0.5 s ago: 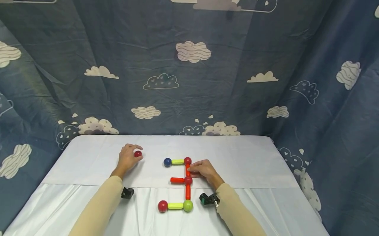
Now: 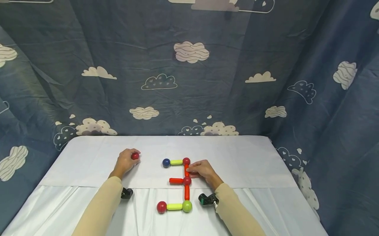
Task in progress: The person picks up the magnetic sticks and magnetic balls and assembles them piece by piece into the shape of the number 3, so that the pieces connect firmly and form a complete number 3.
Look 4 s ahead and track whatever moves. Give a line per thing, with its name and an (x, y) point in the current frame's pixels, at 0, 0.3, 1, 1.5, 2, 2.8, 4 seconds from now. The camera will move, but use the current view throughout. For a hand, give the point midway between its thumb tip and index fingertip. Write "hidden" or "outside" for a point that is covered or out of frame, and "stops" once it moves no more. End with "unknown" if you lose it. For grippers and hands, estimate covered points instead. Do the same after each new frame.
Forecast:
red magnetic ball: (136, 156) (136, 157) (141, 163) (146, 172) (154, 177) (163, 181) (164, 181)
left hand: (146, 157) (146, 159) (150, 163) (155, 171) (161, 176) (171, 180) (169, 171)

